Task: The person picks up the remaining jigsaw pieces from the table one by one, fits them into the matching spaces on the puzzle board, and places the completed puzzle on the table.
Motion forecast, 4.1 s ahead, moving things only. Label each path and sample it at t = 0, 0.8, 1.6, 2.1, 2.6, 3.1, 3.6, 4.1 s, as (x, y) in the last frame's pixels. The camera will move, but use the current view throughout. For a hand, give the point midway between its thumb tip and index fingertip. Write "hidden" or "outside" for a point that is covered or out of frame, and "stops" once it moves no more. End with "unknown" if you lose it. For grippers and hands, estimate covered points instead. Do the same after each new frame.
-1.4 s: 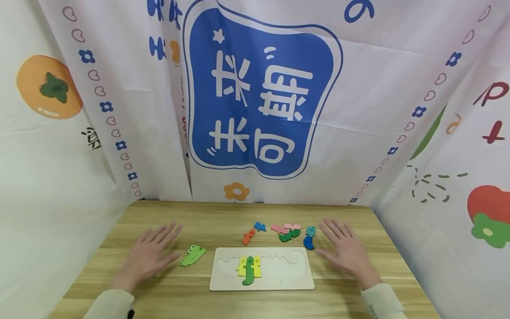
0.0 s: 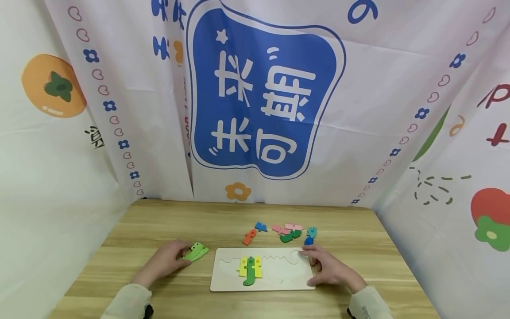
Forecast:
green crocodile head puzzle piece: (196, 253) (197, 249) (206, 247) (219, 257) (227, 267) stops
left hand: (186, 254) (186, 249) (194, 247) (208, 256) (216, 265) stops

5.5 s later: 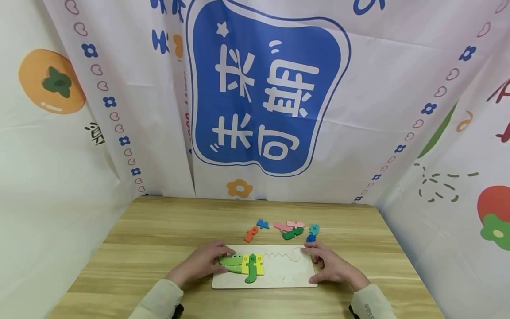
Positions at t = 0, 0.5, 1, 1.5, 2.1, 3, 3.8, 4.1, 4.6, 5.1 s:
right hand: (297, 262) (297, 263) (298, 263) (297, 262) (297, 263) (289, 249) (246, 234) stops

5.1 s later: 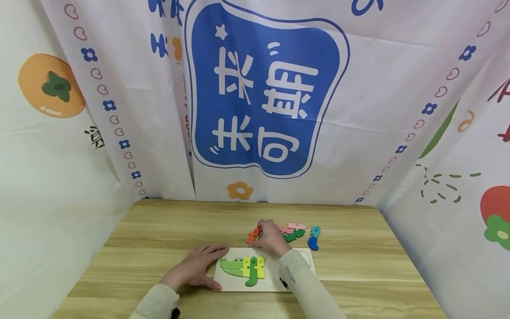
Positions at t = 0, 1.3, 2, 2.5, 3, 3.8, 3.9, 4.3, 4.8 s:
orange puzzle piece: (253, 235) (266, 225) (267, 232) (267, 251) (268, 260) (268, 265) stops
right hand: (245, 237) (259, 223) (261, 230) (261, 250) (262, 259) (260, 265) stops

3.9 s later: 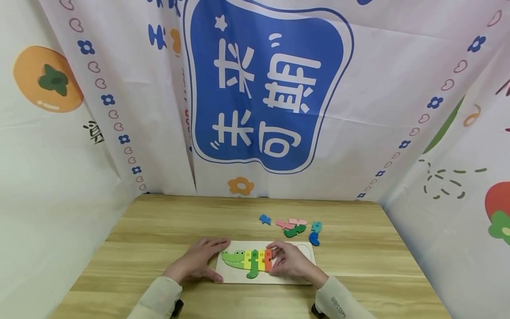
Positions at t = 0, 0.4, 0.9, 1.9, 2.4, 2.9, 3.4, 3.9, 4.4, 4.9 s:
right hand: (261, 261) (262, 261) (262, 262) (261, 261) (275, 245) (292, 229) (309, 227) (304, 225) (289, 217) (286, 220)

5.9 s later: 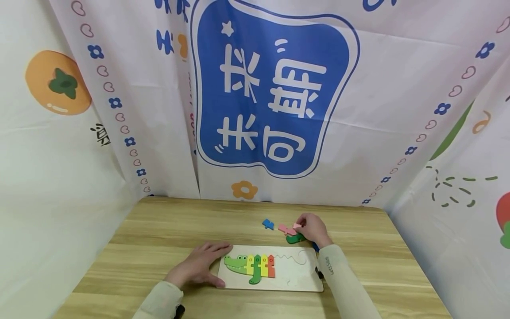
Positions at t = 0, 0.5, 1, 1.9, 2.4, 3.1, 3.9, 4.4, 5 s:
right hand: (289, 226) (290, 224) (294, 230) (295, 229) (294, 221) (295, 219) (294, 216) (291, 219) (291, 219)

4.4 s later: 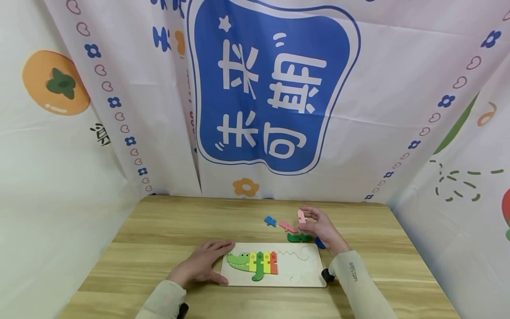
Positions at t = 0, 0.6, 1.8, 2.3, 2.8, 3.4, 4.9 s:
light pink puzzle piece: (302, 217) (301, 216) (298, 218) (301, 215) (300, 219) (299, 218) (286, 255)
right hand: (293, 216) (292, 216) (292, 216) (295, 216) (293, 214) (289, 217) (276, 255)

